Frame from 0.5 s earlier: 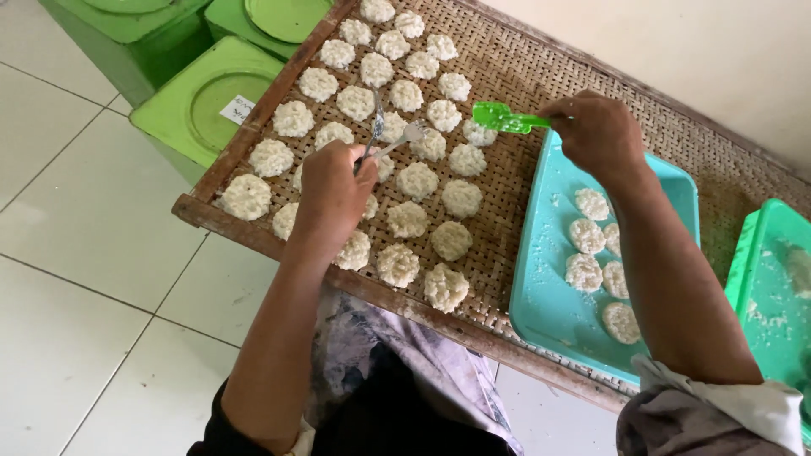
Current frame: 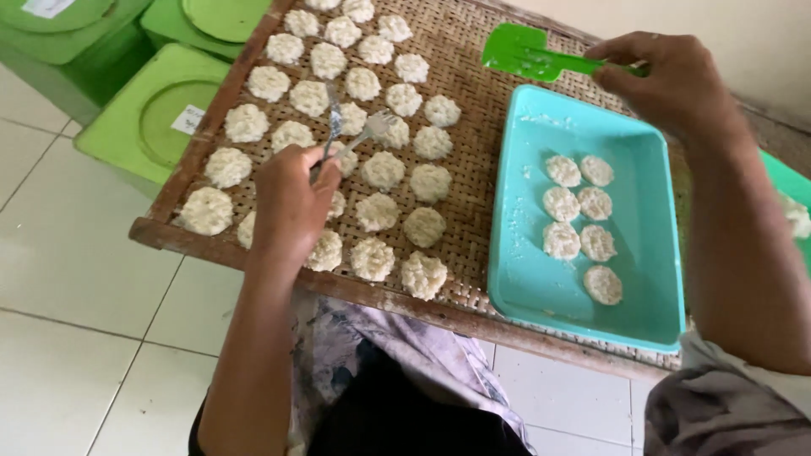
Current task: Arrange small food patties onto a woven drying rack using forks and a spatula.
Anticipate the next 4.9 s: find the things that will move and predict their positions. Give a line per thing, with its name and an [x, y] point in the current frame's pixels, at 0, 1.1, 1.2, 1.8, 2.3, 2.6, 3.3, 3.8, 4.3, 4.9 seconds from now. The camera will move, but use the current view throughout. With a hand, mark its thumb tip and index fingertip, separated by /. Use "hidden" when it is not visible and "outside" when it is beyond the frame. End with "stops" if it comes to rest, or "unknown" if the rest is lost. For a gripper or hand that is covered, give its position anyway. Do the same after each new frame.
green plastic spatula: [555, 60] [649, 329] [644, 327] [608, 308] [583, 313] [597, 316] [592, 320] [594, 319] [583, 294] [585, 311]
pair of metal forks: [337, 142] [519, 289] [524, 292] [514, 293] [501, 292] [510, 276] [520, 277] [518, 272] [509, 278] [493, 289]
small white food patty: [603, 285] [603, 285] [603, 285] [589, 300] [557, 301] [567, 298] [558, 307] [554, 311] [547, 304] [545, 313]
left hand: [335, 164]/[330, 154] [502, 305]/[498, 302] [509, 308]/[506, 305] [495, 313]/[492, 310] [481, 313]/[483, 311] [489, 298]/[486, 303] [512, 292]/[503, 296] [505, 293]/[497, 293] [493, 298]/[482, 304] [476, 312]/[474, 310]
right hand: [603, 78]/[599, 54] [713, 343]/[700, 333] [700, 330]/[694, 326] [653, 306]/[644, 303] [625, 308]/[610, 308] [641, 311]/[631, 319] [638, 314]/[622, 318] [640, 308]/[626, 310] [630, 290]/[620, 286] [633, 305]/[616, 297]

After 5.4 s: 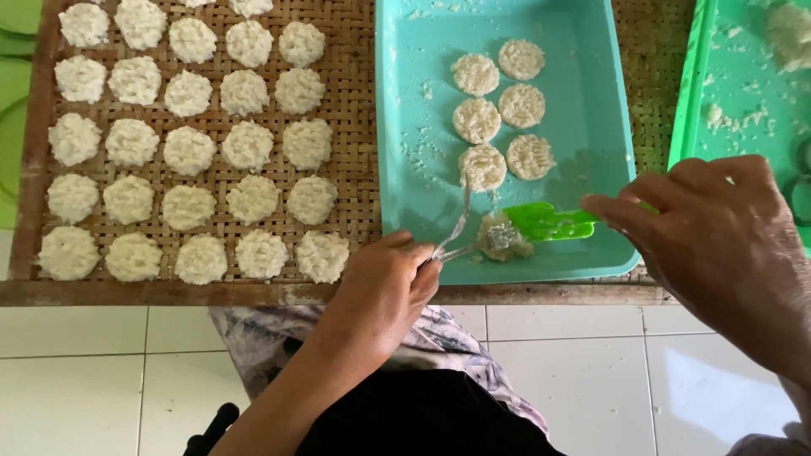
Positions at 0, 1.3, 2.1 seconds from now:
green plastic spatula: [564, 220] [594, 216] [616, 198]
pair of metal forks: [452, 244] [418, 230] [418, 238]
left hand: [434, 276]/[434, 274] [401, 261]/[401, 251] [398, 270]/[396, 263]
right hand: [634, 231]/[598, 206] [663, 221]/[645, 199] [690, 195]/[667, 178]

